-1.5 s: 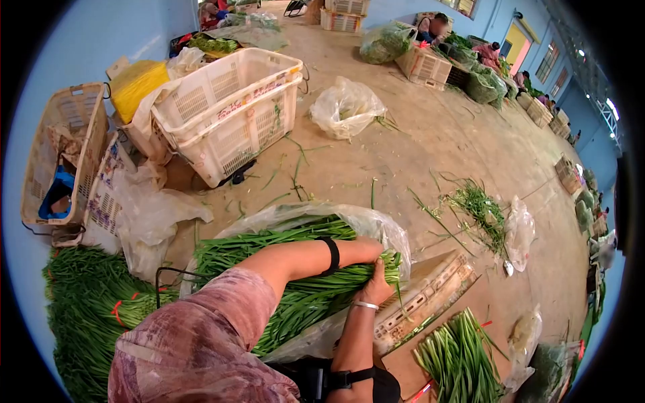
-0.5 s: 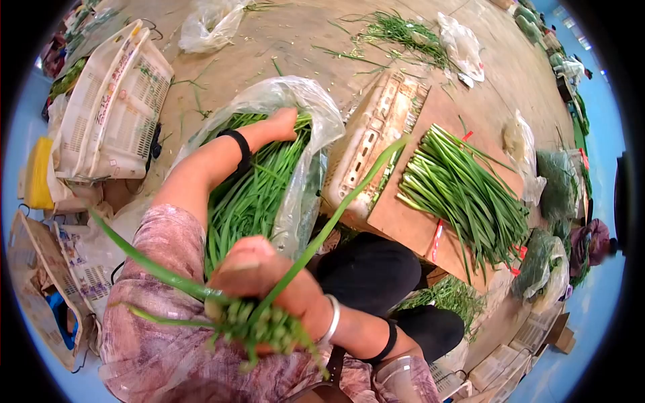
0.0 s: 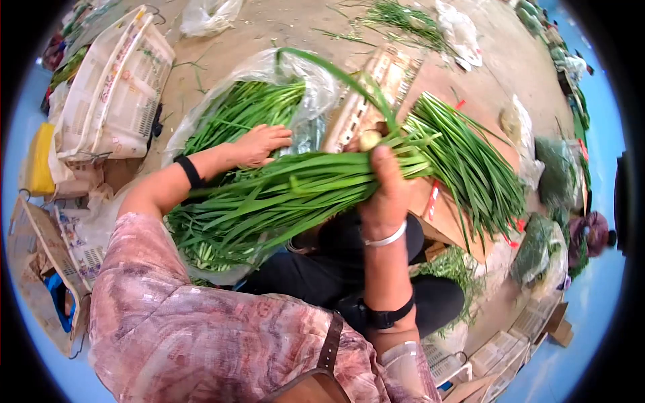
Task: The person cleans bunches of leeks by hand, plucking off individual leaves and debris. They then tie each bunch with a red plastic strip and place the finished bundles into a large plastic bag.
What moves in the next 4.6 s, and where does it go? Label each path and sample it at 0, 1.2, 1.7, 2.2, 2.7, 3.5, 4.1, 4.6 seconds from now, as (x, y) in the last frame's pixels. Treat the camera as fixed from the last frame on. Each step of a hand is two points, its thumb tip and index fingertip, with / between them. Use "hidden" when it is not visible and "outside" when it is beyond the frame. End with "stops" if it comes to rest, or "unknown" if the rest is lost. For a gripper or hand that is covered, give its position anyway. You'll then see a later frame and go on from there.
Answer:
bunch of green leeks: (302, 186) (555, 313) (449, 322) (431, 313) (423, 313) (424, 301) stops

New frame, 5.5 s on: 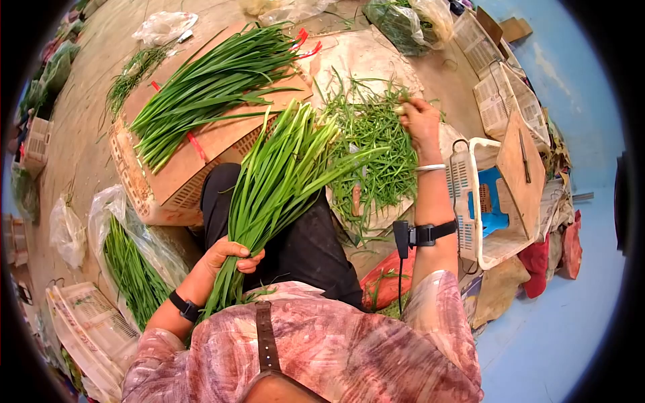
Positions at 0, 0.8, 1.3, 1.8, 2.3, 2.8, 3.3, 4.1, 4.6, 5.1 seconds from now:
bunch of green leeks: (265, 198) (262, 203) (257, 205) (260, 203) (258, 204) (264, 202) (263, 203) (260, 224) stops
left hand: (243, 249)/(262, 238) (236, 253)/(264, 245) (231, 252)/(269, 233) (231, 252)/(269, 238) (226, 250)/(268, 236) (229, 251)/(267, 249) (231, 255)/(266, 242) (250, 273)/(273, 257) (227, 260)/(272, 249) (238, 270)/(273, 250)
right hand: (403, 100)/(399, 96) (333, 161)/(334, 164) (320, 211)/(320, 213) (350, 136)/(354, 137) (325, 179)/(327, 187) (342, 144)/(341, 133) (416, 126)/(422, 123) (304, 180)/(319, 161) (292, 183)/(300, 181) (376, 126)/(380, 116)

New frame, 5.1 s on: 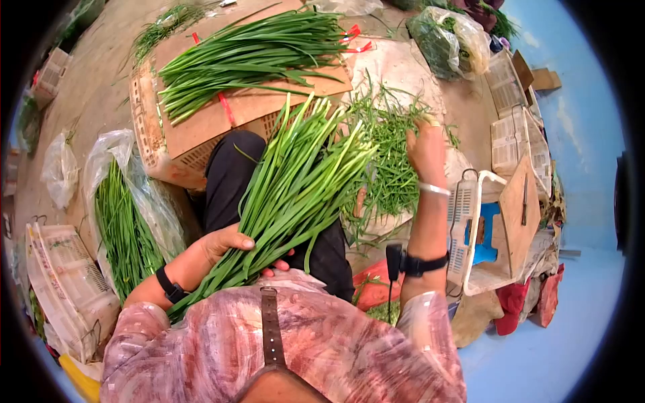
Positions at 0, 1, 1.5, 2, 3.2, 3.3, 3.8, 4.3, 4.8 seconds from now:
bunch of green leeks: (281, 199) (285, 197) (287, 196) (287, 194) (270, 190) (269, 190) (273, 189) stops
left hand: (253, 243)/(288, 230) (244, 237)/(282, 230) (255, 253)/(282, 238) (260, 252)/(278, 241) (244, 240)/(254, 224) (245, 241)/(256, 223) stops
right hand: (410, 136)/(415, 127) (382, 137)/(376, 124) (358, 143)/(357, 142) (399, 140)/(401, 139) (358, 163)/(355, 147) (362, 165)/(359, 147) (394, 158)/(395, 157) (360, 153)/(366, 153) (368, 147)/(368, 138)

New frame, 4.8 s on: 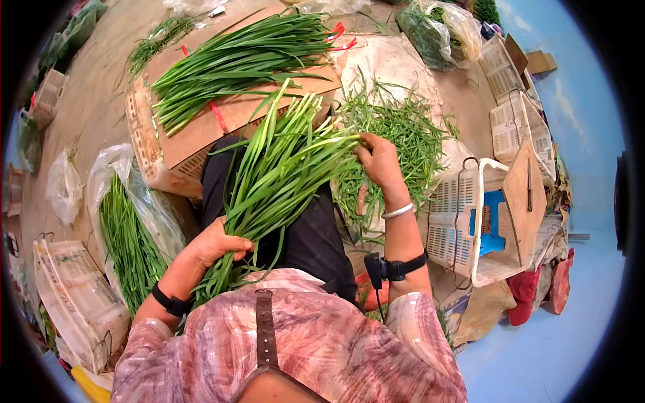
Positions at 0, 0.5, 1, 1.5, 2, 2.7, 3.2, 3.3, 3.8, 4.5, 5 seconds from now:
bunch of green leeks: (268, 189) (270, 191) (269, 194) (272, 191) (272, 190) (250, 173) (254, 174) (253, 174) (258, 173) stops
left hand: (252, 244)/(256, 225) (255, 243)/(258, 227) (254, 249)/(259, 225) (254, 246)/(259, 231) (252, 245)/(258, 230) (216, 205)/(223, 164) (212, 205)/(228, 168) (210, 206)/(228, 169) stops
right hand: (359, 142)/(358, 133) (324, 141)/(327, 133) (345, 121)/(347, 116) (383, 115)/(388, 97) (408, 118)/(422, 107) (355, 184)/(350, 175) (333, 169)/(331, 169) (337, 167)/(331, 168) (333, 170)/(327, 160) (413, 133)/(404, 135) (347, 170)/(344, 151)

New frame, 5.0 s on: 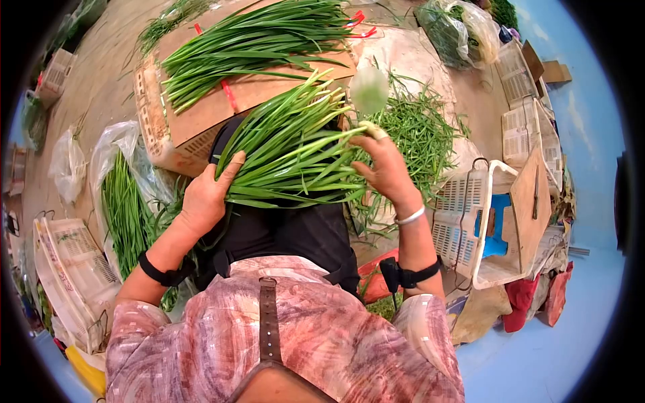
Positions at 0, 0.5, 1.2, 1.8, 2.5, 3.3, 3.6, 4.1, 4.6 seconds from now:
bunch of green leeks: (269, 158) (255, 165) (254, 190) (253, 197) (245, 190) (234, 122) (287, 81) (318, 59) (250, 72)
left hand: (220, 184)/(243, 150) (210, 181)/(231, 152) (204, 178)/(227, 156) (205, 175)/(221, 154) (204, 174)/(219, 155) (198, 117)/(219, 91) (257, 28)/(305, 1) (265, 115)/(286, 132) (220, 95)/(273, 75)
right hand: (360, 159)/(359, 139) (384, 178)/(383, 167) (349, 239)/(336, 222) (332, 242)/(325, 217) (372, 161)/(371, 158) (260, 157)/(256, 118) (281, 99)/(274, 79) (308, 46)/(295, 38) (266, 48)/(282, 61)

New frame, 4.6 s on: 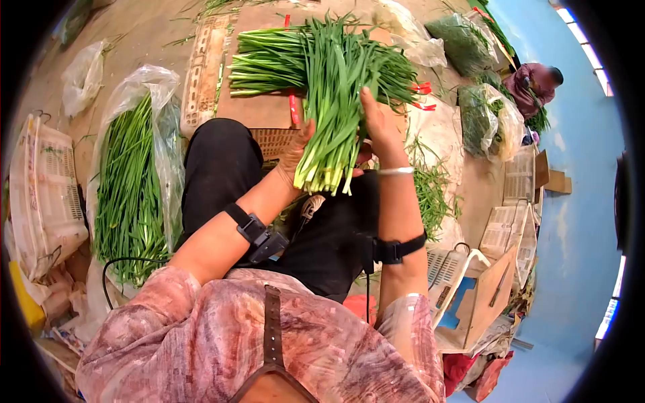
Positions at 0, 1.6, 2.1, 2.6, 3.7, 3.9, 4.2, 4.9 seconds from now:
bunch of green leeks: (336, 104) (345, 101) (359, 102) (362, 117) (362, 130) (366, 124) (368, 125) (364, 120)
left hand: (308, 114)/(356, 120) (324, 118)/(368, 131) (347, 167)/(336, 132) (341, 203)/(324, 136) (325, 175)/(330, 171) (329, 180)/(328, 169) (321, 173)/(322, 155) (353, 192)/(323, 142)
right hand: (360, 90)/(360, 105) (435, 173)/(432, 172) (367, 143)/(350, 130) (345, 144)/(326, 136) (350, 149)/(332, 137) (347, 149)/(340, 140) (344, 148)/(342, 138) (335, 146)/(335, 141)

